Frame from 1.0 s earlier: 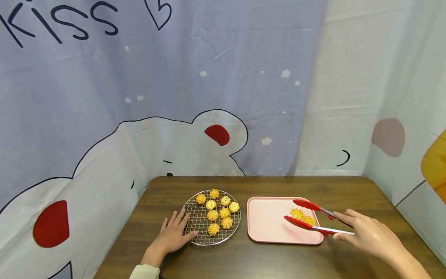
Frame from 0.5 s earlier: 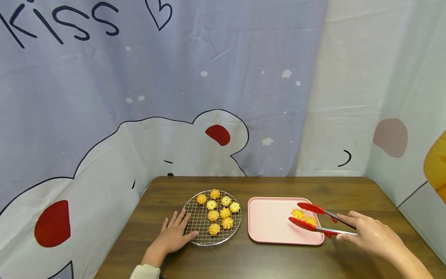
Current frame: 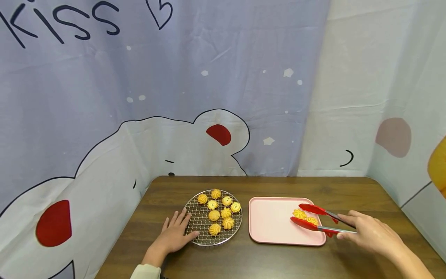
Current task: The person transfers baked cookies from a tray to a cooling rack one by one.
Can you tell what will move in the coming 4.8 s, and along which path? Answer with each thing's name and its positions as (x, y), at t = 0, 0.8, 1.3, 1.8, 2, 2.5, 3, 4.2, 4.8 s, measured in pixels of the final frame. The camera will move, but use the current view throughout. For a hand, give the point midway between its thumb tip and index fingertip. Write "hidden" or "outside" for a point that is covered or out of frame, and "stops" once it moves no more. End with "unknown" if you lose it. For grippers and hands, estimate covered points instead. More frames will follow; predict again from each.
red-tipped metal tongs: (329, 222) (329, 222) (324, 220) (314, 218) (310, 218) (299, 216) (276, 211) (237, 207) (226, 209)
yellow swirl cookie: (300, 214) (298, 215) (293, 212) (283, 210) (279, 210) (266, 209) (245, 207) (211, 206) (201, 209)
right hand: (332, 226) (331, 226) (326, 223) (315, 221) (309, 219) (298, 218) (276, 213) (238, 207) (225, 210)

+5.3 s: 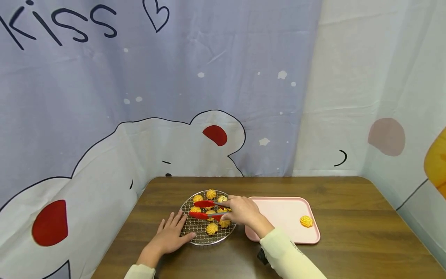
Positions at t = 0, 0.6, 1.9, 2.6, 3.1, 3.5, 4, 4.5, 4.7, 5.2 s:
red-tipped metal tongs: (219, 211) (219, 210) (263, 217) (300, 223) (317, 228) (331, 230) (337, 230) (337, 229) (337, 228) (335, 226)
right hand: (218, 211) (219, 211) (264, 219) (301, 226) (319, 231) (332, 233) (340, 234) (340, 233) (340, 231) (337, 229)

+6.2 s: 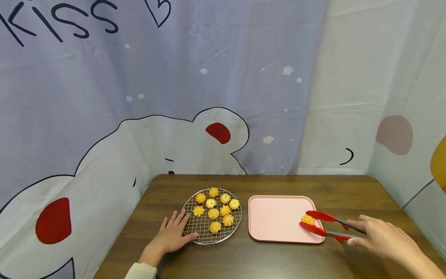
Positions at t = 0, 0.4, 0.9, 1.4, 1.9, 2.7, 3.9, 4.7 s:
red-tipped metal tongs: (338, 228) (337, 229) (316, 225) (292, 222) (276, 219) (248, 221) (223, 223) (226, 220)
yellow swirl cookie: (307, 220) (306, 219) (285, 215) (262, 212) (247, 211) (219, 217) (198, 222) (198, 223)
right hand: (341, 231) (340, 232) (318, 229) (294, 224) (278, 221) (250, 222) (226, 223) (229, 220)

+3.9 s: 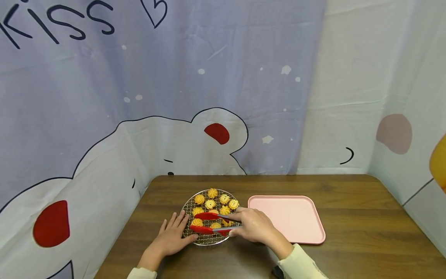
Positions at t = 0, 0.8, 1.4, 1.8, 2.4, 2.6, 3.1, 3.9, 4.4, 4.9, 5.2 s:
red-tipped metal tongs: (222, 224) (225, 221) (242, 217) (253, 214) (269, 216) (274, 216) (288, 217) (310, 218) (327, 217) (347, 214) (356, 213)
right hand: (225, 224) (229, 221) (243, 217) (255, 215) (271, 217) (276, 217) (290, 219) (312, 219) (328, 220) (351, 216) (360, 217)

